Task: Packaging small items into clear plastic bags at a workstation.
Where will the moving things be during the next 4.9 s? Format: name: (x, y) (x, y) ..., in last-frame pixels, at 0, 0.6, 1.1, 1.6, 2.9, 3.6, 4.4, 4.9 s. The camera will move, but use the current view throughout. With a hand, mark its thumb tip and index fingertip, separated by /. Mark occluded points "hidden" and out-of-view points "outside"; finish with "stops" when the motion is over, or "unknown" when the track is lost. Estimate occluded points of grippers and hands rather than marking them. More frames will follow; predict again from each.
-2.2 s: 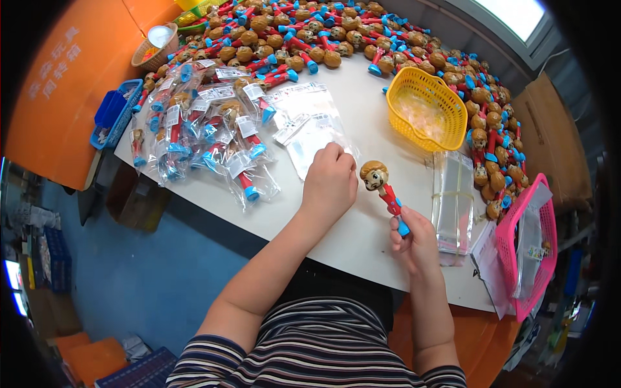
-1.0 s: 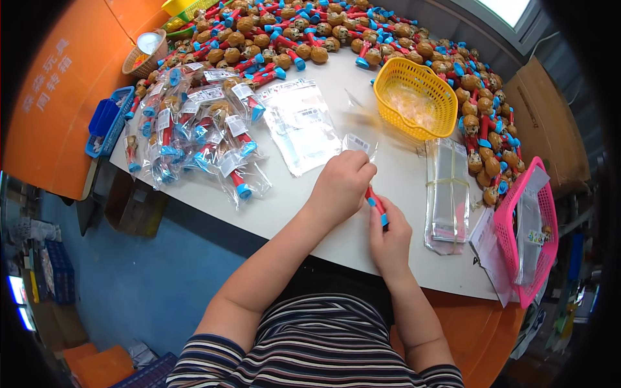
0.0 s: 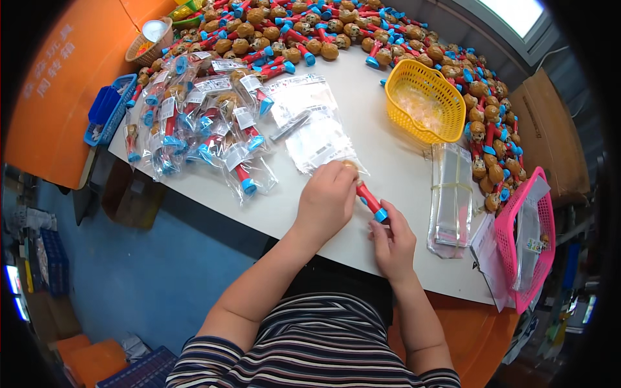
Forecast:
red and blue toy figure with brown head: (366, 196) (352, 183) (347, 173) (332, 171) (332, 172) (335, 170) (341, 168) (344, 166)
clear plastic bag with barcode label: (320, 145) (336, 168) (341, 169) (331, 171) (334, 171) (337, 172) (346, 205) (347, 166)
left hand: (352, 185)/(355, 178) (364, 213)/(366, 207) (366, 222)/(370, 212) (349, 218)/(351, 208) (359, 233)/(357, 224) (340, 235)/(335, 232) (417, 109)/(415, 106) (331, 146)/(322, 139)
right hand: (371, 225)/(381, 202) (367, 222)/(376, 212) (370, 209)/(377, 184) (364, 206)/(367, 195) (363, 210)/(357, 217) (367, 205)/(362, 213) (361, 215)/(355, 220) (369, 217)/(366, 213)

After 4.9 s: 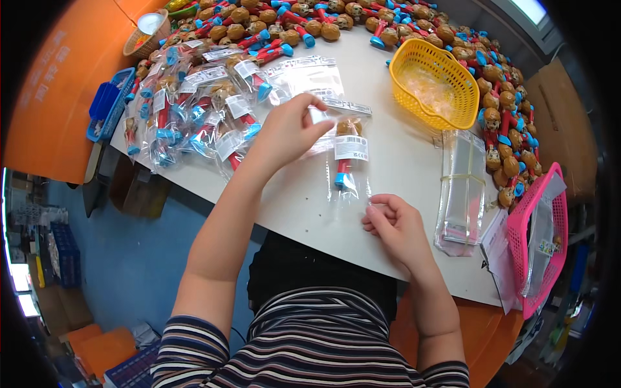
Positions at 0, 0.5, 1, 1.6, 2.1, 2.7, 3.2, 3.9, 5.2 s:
red and blue toy figure with brown head: (345, 153) (348, 151) (348, 151) (348, 151) (347, 157) (345, 164) (360, 158) (139, 74) (157, 63)
clear plastic bag with barcode label: (348, 153) (350, 153) (350, 153) (350, 153) (348, 158) (347, 162) (359, 153) (139, 74) (157, 61)
left hand: (330, 132)/(320, 125) (324, 182)/(328, 176) (322, 200)/(325, 182) (326, 211)/(336, 198) (323, 204)/(322, 198) (325, 200)/(321, 206) (361, 176)/(329, 148) (145, 62)/(137, 62) (334, 160)/(334, 156)
right hand: (372, 209)/(369, 204) (368, 199)/(371, 166) (442, 80)/(442, 74) (377, 213)/(370, 201) (379, 208)/(381, 204) (373, 196)/(371, 204) (367, 185)/(368, 175) (355, 153)/(366, 141) (351, 117)/(366, 120)

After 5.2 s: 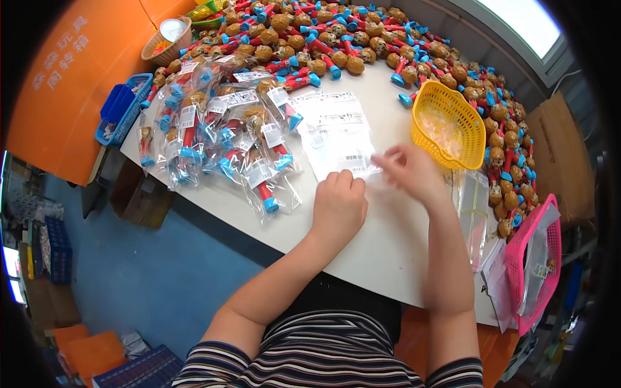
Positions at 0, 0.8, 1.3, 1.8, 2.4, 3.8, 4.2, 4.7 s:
red and blue toy figure with brown head: hidden (361, 57) (411, 220) (408, 227) (402, 227) (385, 208) (377, 205) (378, 196)
clear plastic bag with barcode label: (347, 153) (350, 146) (354, 155) (347, 145) (348, 166) (369, 188) (370, 191) (374, 188)
left hand: (358, 194)/(359, 191) (366, 198)/(364, 199) (381, 194)/(381, 191) (379, 196)/(379, 193) (379, 202)/(377, 199) (393, 233)/(396, 228) (391, 243)/(396, 236) (385, 247)/(390, 231)
right hand: (377, 155)/(388, 157) (365, 63)/(369, 53) (405, 226)/(408, 218) (402, 228)/(399, 228) (407, 236)/(407, 226) (393, 246)/(406, 231) (397, 244)/(416, 228) (388, 234)/(396, 212)

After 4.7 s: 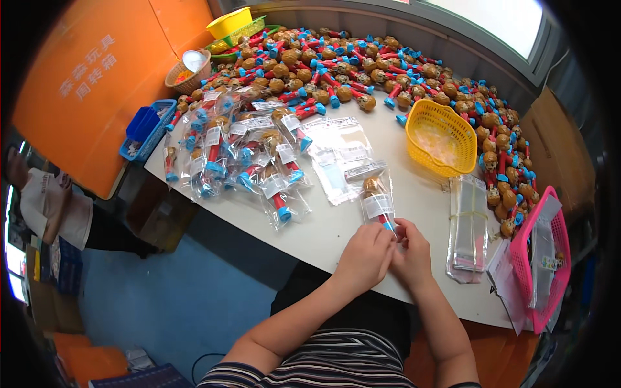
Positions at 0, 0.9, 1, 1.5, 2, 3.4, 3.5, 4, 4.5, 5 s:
red and blue toy figure with brown head: (379, 205) (383, 205) (380, 206) (383, 207) (383, 217) (371, 221) stops
clear plastic bag with barcode label: (376, 199) (381, 205) (379, 206) (379, 206) (378, 212) (369, 224) (368, 227) (370, 221) stops
left hand: (388, 250)/(391, 234) (381, 250)/(381, 235) (383, 239)/(372, 213) (388, 207)/(359, 184) (397, 219)/(367, 194) (379, 227)/(340, 197) (370, 225)/(336, 198) (401, 269)/(401, 261) (394, 270)/(395, 263) (395, 269)/(394, 263)
right hand: (391, 241)/(397, 219) (396, 241)/(394, 237) (394, 242)/(398, 234) (392, 249)/(403, 237) (391, 250)/(400, 236) (389, 256)/(397, 243) (398, 261)/(405, 247) (407, 253)/(405, 249) (405, 253)/(407, 250) (401, 255)/(405, 253)

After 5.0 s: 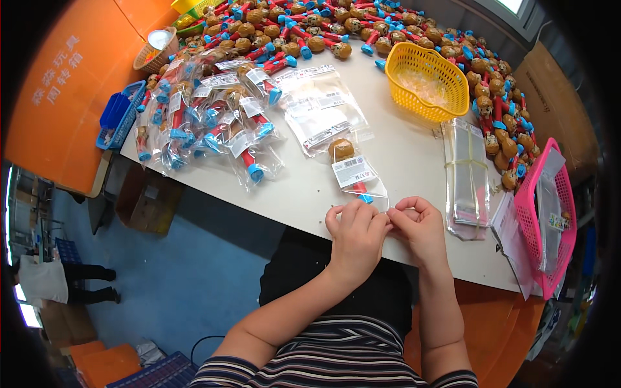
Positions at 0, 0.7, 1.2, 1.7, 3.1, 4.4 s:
red and blue toy figure with brown head: (352, 172) (357, 165) (367, 161) (367, 162) (376, 165) (366, 179)
clear plastic bag with barcode label: (351, 171) (357, 167) (367, 163) (366, 164) (374, 165) (363, 176)
left hand: (387, 226)/(386, 218) (319, 206)/(320, 209) (399, 59)/(399, 66) (402, 75)/(402, 74) (357, 215)/(362, 207) (374, 186)/(341, 158)
right hand: (393, 209)/(397, 207) (395, 205)/(404, 207) (393, 211)/(400, 214) (389, 214)/(394, 214) (403, 216)/(400, 207) (391, 208)/(395, 194)

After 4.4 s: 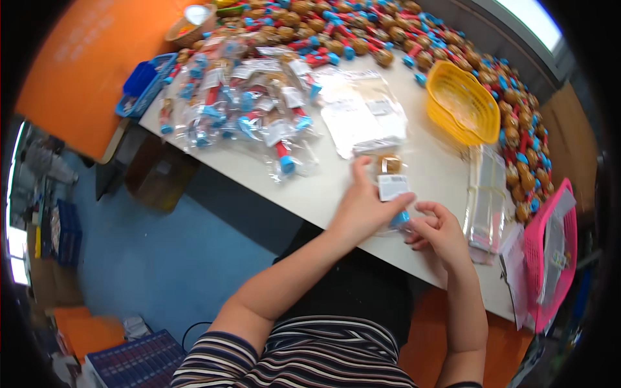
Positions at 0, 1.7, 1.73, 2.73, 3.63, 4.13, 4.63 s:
red and blue toy figure with brown head: (394, 189) (260, 86) stops
clear plastic bag with barcode label: (391, 186) (258, 83) stops
clear plastic bag with barcode label: (380, 107) (395, 128) (399, 130) (373, 114) (384, 126) (388, 136) (404, 147)
red and blue toy figure with brown head: hidden hidden hidden hidden (441, 187) (483, 192) (446, 225)
left hand: (401, 197)/(372, 164) (407, 175)/(407, 171) (409, 179)/(409, 173) (379, 146)/(376, 143) (392, 175)/(392, 170) (396, 183)/(398, 181) (399, 201)/(402, 194)
right hand: (412, 221)/(416, 208) (425, 160)/(417, 167) (423, 162)/(415, 169) (393, 139)/(407, 152) (423, 164)/(447, 176) (465, 216)/(460, 216) (471, 234)/(463, 227)

